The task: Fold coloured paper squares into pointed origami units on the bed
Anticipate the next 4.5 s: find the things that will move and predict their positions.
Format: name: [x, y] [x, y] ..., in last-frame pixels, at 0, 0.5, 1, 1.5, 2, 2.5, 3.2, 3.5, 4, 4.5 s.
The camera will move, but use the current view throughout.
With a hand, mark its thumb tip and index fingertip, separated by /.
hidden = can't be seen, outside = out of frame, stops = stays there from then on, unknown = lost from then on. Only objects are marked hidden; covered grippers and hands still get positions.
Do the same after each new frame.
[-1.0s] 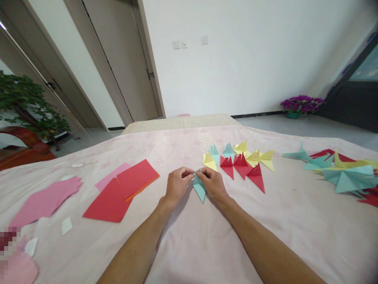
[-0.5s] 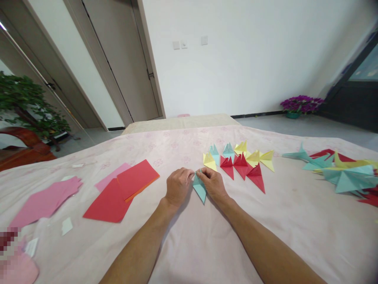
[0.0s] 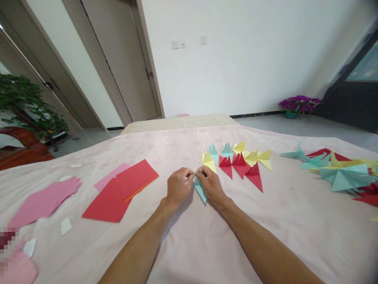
light blue folded origami unit: [200, 189] [200, 184] [200, 182] [200, 182] [200, 181] [242, 153] [276, 175] [271, 174] stops
left hand: [193, 175]/[194, 176] [196, 182]/[195, 173] [205, 191]/[201, 171] [205, 197]/[199, 165] [200, 203]/[191, 170] [199, 202]/[193, 172] [199, 199]/[193, 173] stops
right hand: [198, 173]/[198, 176] [204, 181]/[198, 169] [210, 182]/[202, 169] [208, 182]/[201, 174] [204, 177]/[203, 177] [248, 154]/[247, 155] [283, 175]/[281, 176] [280, 175]/[278, 176] [279, 176]/[275, 176] [288, 157]/[275, 151]

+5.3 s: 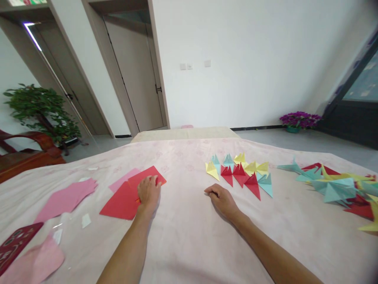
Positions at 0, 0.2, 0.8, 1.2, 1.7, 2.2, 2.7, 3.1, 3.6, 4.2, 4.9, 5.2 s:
red paper square: [146, 176] [148, 176] [148, 176] [147, 177] [148, 177] [174, 181] [171, 179] [171, 176] [125, 163] [117, 187] stops
left hand: [160, 182]/[158, 177] [157, 183]/[151, 179] [153, 181]/[152, 183] [151, 181]/[151, 184] [150, 180]/[149, 184] [177, 184]/[177, 188] [177, 191]/[180, 185] [170, 185]/[176, 178] [131, 173]/[136, 163] [151, 183]/[147, 181] [146, 181]/[146, 185] [145, 181]/[146, 184]

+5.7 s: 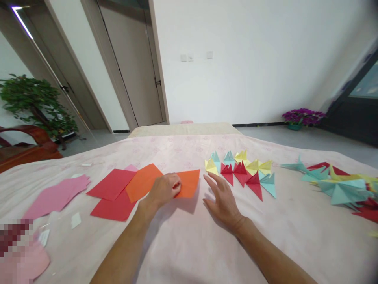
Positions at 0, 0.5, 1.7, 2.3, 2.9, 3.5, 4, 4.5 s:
orange paper square: [185, 184] [201, 195] stops
left hand: [177, 184]/[179, 188] [193, 212]/[196, 198] [192, 194]/[190, 194] [192, 193]/[189, 192] [192, 193]/[189, 191] [192, 192]/[188, 190] [192, 192]/[188, 191] [195, 194]/[195, 193]
right hand: [209, 197]/[204, 178] [214, 203]/[209, 203] [216, 197]/[217, 200] [217, 194]/[217, 197] [216, 193]/[217, 196] [217, 193]/[217, 196] [216, 193]/[217, 196] [211, 194]/[209, 196]

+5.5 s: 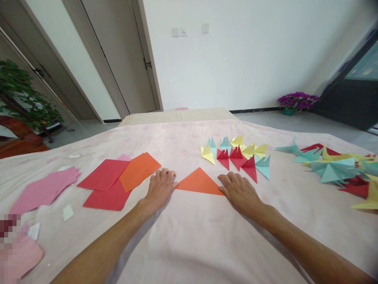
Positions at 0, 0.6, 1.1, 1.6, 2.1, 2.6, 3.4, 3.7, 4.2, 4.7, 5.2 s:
orange paper square: [199, 182] [200, 181] [197, 189] [196, 193] [194, 181] [193, 180] [192, 186] [192, 186] [192, 186] [191, 185] [194, 183]
left hand: [176, 183]/[175, 177] [196, 192]/[190, 168] [183, 182]/[186, 183] [180, 189]/[188, 187] [184, 184]/[184, 187] [181, 179]/[178, 188] [181, 188]/[174, 193] [180, 188]/[176, 194] [180, 187]/[176, 193] [179, 188]/[176, 192] [186, 197]/[193, 192]
right hand: [222, 186]/[220, 180] [215, 192]/[213, 184] [218, 200]/[204, 192] [209, 192]/[202, 192] [210, 182]/[213, 191] [207, 178]/[209, 185] [209, 182]/[210, 187] [208, 181]/[210, 187] [208, 180]/[210, 186] [208, 180]/[211, 185] [207, 177]/[210, 179]

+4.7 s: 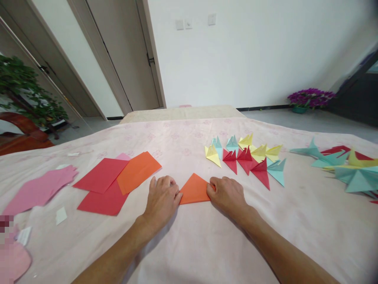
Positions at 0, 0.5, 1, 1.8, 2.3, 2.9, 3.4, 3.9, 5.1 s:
left hand: [180, 193]/[177, 197] [188, 204]/[196, 199] [190, 210]/[199, 198] [165, 200]/[170, 195] [192, 204]/[185, 178] [190, 198]/[183, 172] [180, 193]/[191, 184] [173, 191]/[185, 188] [180, 183]/[180, 188]
right hand: [213, 185]/[216, 191] [212, 182]/[215, 184] [204, 190]/[207, 188] [223, 182]/[222, 186] [214, 200]/[212, 186] [224, 190]/[217, 196] [224, 188]/[219, 194] [224, 195]/[207, 190] [213, 185]/[212, 166]

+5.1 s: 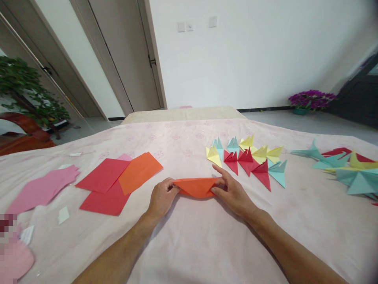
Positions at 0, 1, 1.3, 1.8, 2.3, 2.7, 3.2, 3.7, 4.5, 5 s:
left hand: [181, 183]/[181, 188] [184, 189]/[176, 199] [183, 186]/[179, 196] [183, 184]/[180, 194] [183, 184]/[180, 193] [184, 185]/[180, 193] [183, 185]/[180, 192] [180, 186]/[179, 181] [197, 192]/[190, 186] [192, 195]/[187, 188]
right hand: [214, 186]/[213, 167] [216, 186]/[210, 177] [215, 185]/[211, 182] [215, 184]/[211, 182] [214, 184]/[210, 181] [214, 184]/[210, 181] [214, 183]/[210, 181] [213, 183]/[210, 181] [214, 183]/[211, 183] [203, 193]/[212, 185]

